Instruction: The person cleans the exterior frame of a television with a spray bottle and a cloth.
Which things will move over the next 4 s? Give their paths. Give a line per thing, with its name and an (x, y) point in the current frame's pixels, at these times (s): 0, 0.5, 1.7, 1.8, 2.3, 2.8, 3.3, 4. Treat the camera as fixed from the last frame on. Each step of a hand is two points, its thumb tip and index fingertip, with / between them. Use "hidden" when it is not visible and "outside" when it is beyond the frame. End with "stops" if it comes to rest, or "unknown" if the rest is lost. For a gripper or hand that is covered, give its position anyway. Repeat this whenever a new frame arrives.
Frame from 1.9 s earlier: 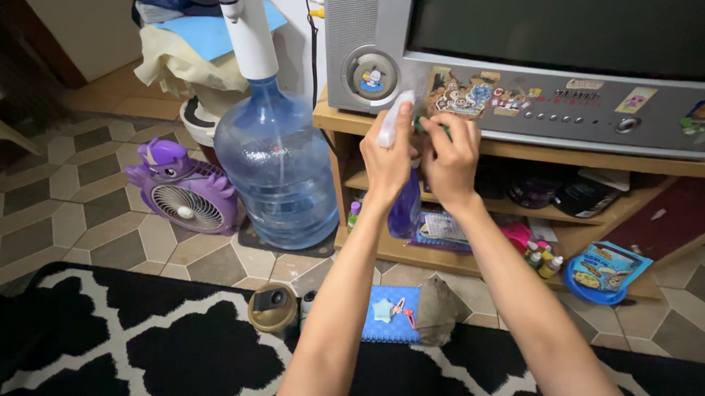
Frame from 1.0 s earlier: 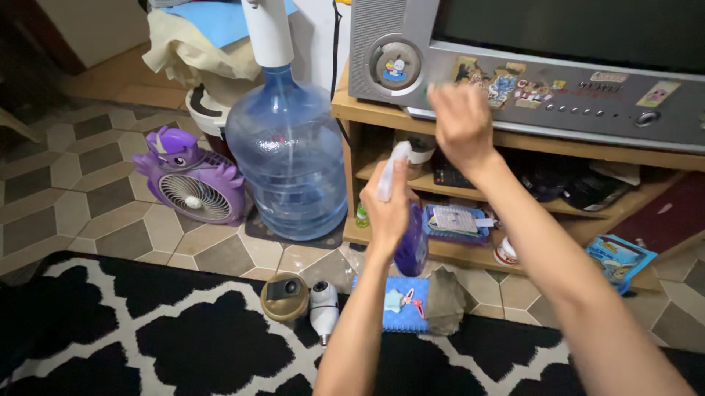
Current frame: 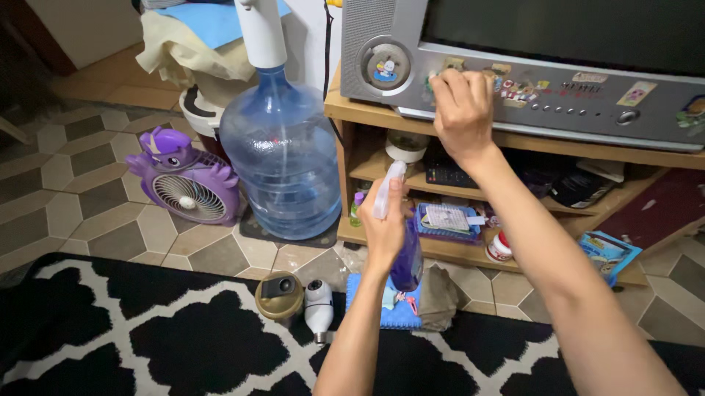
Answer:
purple spray bottle with white nozzle: (407, 242) (407, 243) (409, 242) (409, 244) (410, 242) (397, 231) (359, 208) (356, 209)
small green scrubbing cloth: (433, 78) hidden (437, 61) (433, 81) (443, 63) (437, 69) (442, 72) (448, 72)
left hand: (396, 179)/(404, 183) (396, 180)/(403, 182) (400, 183)/(408, 191) (399, 181)/(407, 187) (400, 184)/(407, 190) (407, 172)/(404, 175) (403, 145)/(386, 143) (406, 130)/(382, 141)
right hand: (440, 93)/(434, 80) (437, 107)/(432, 96) (445, 76)/(439, 62) (442, 94)/(433, 79) (450, 79)/(443, 63) (447, 88)/(440, 69) (451, 90)/(443, 72) (457, 87)/(450, 70)

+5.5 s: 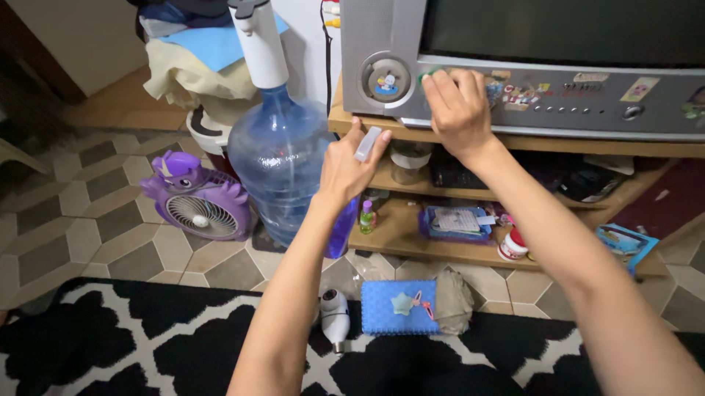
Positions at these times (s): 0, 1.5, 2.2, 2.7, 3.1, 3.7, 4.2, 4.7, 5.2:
small green scrubbing cloth: (425, 78) (429, 72) (424, 97) (420, 94) (422, 95) (418, 81) (420, 87) (429, 95) (433, 83)
left hand: (389, 136)/(366, 137) (390, 132)/(358, 121) (390, 132)/(360, 124) (389, 130)/(359, 123) (390, 131)/(358, 121) stops
right hand: (435, 95)/(427, 78) (440, 89)/(433, 73) (428, 111)/(423, 98) (426, 107)/(421, 93) (427, 109)/(422, 95) (422, 98)/(419, 82) (423, 102)/(418, 87) (426, 115)/(421, 101) (427, 103)/(425, 87)

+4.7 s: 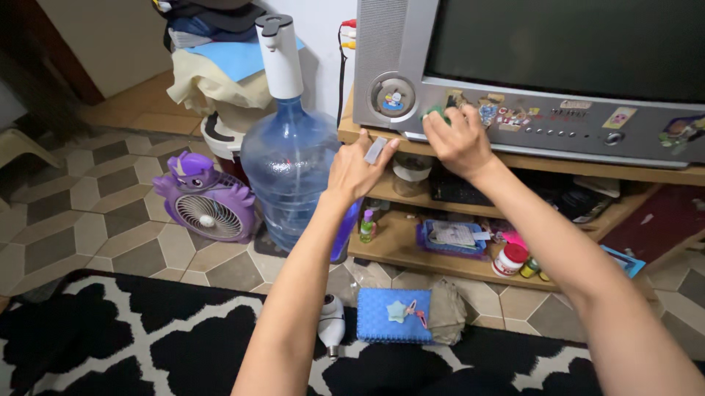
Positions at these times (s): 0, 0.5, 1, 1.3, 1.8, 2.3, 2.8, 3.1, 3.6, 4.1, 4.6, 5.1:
small green scrubbing cloth: (435, 111) (440, 100) (434, 104) (434, 109) (437, 103) (436, 121) (449, 96) (451, 89) (447, 92) (439, 97) (433, 98) (428, 94)
left hand: (397, 143)/(363, 132) (397, 144)/(362, 131) (397, 145)/(363, 136) (397, 148)/(363, 137) (396, 145)/(361, 133) (396, 147)/(369, 149) (397, 148)/(365, 137) (397, 147)/(364, 136) (397, 147)/(363, 136) (396, 148)/(366, 137) (395, 150)/(367, 141) (397, 149)/(370, 142)
right hand: (431, 130)/(427, 117) (433, 118)/(432, 103) (430, 121)/(427, 109) (428, 127)/(425, 117) (431, 119)/(426, 107) (432, 135)/(427, 123) (447, 112)/(443, 97) (449, 110)/(444, 92) (451, 112)/(445, 94) (442, 111)/(437, 98) (434, 113)/(432, 97) (430, 108)/(426, 95)

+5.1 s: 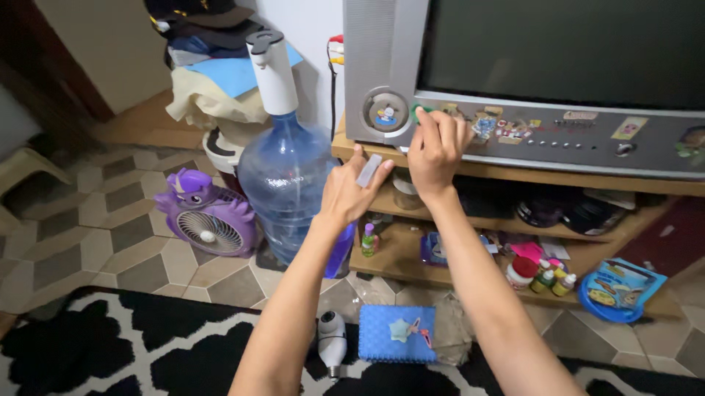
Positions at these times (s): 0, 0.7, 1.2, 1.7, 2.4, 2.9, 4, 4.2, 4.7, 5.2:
small green scrubbing cloth: (421, 111) (426, 104) (433, 125) (431, 136) (428, 132) (426, 131) (423, 145) (425, 130) (425, 145) (431, 125)
left hand: (391, 166)/(367, 159) (390, 166)/(365, 160) (388, 164)/(362, 156) (388, 165)/(356, 151) (389, 166)/(358, 158) (390, 165)/(363, 166) (390, 164)/(355, 153) stops
right hand: (423, 124)/(418, 112) (430, 118)/(423, 104) (439, 143)/(431, 128) (437, 148)/(428, 135) (435, 145)/(427, 133) (431, 146)/(424, 132) (432, 158)/(421, 147) (431, 144)/(424, 132) (432, 155)/(422, 146) (437, 141)/(429, 128)

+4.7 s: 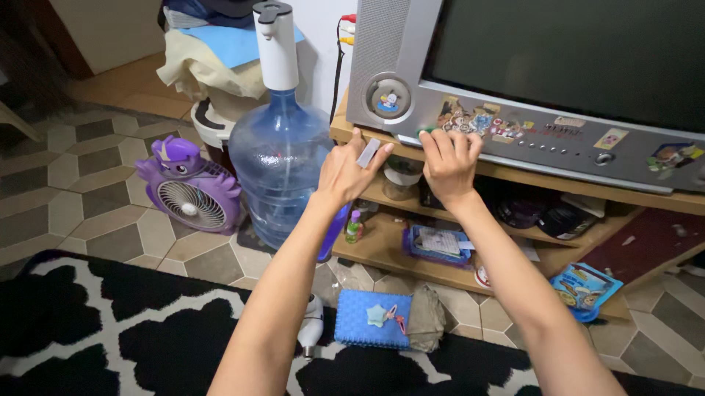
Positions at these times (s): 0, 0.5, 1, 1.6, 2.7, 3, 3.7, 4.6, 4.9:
purple spray bottle with white nozzle: (339, 221) (339, 223) (340, 225) (340, 225) (339, 225) (340, 224) (339, 225) (391, 209) (390, 206)
small green scrubbing cloth: (426, 132) (434, 113) (433, 131) (426, 138) (427, 139) (438, 114) (439, 109) (444, 153) (440, 141)
left hand: (392, 148)/(357, 134) (389, 151)/(354, 134) (391, 151)/(354, 134) (388, 150)/(354, 135) (389, 151)/(355, 137) (388, 152)/(355, 138) (387, 152)/(353, 136) (434, 127)/(413, 147) (431, 125)/(409, 145)
right hand: (432, 143)/(423, 132) (438, 129)/(432, 115) (434, 141)/(430, 131) (432, 147)/(427, 137) (433, 151)/(427, 140) (444, 130)/(438, 116) (443, 123)/(438, 112) (454, 161)/(449, 151) (429, 163)/(426, 149)

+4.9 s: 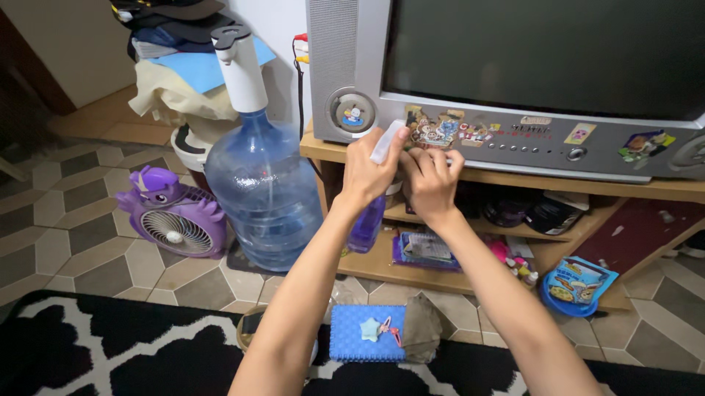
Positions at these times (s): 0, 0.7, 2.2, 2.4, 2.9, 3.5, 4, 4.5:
purple spray bottle with white nozzle: (371, 212) (324, 231) (328, 226) stops
small green scrubbing cloth: (418, 144) (406, 117) (415, 115) (411, 114) (411, 108) (405, 140) (407, 126) (410, 96)
left hand: (405, 129)/(387, 150) (354, 160)/(345, 163) (360, 147)/(345, 147) (361, 149)/(347, 152) (359, 146)/(344, 143) (358, 146)/(347, 151) stops
right hand: (409, 167)/(404, 152) (411, 134)/(406, 122) (417, 129)/(411, 118) (416, 131)/(409, 120) (418, 122)/(412, 109) (411, 150)/(403, 139) (412, 139)/(404, 129) (419, 109)/(412, 98)

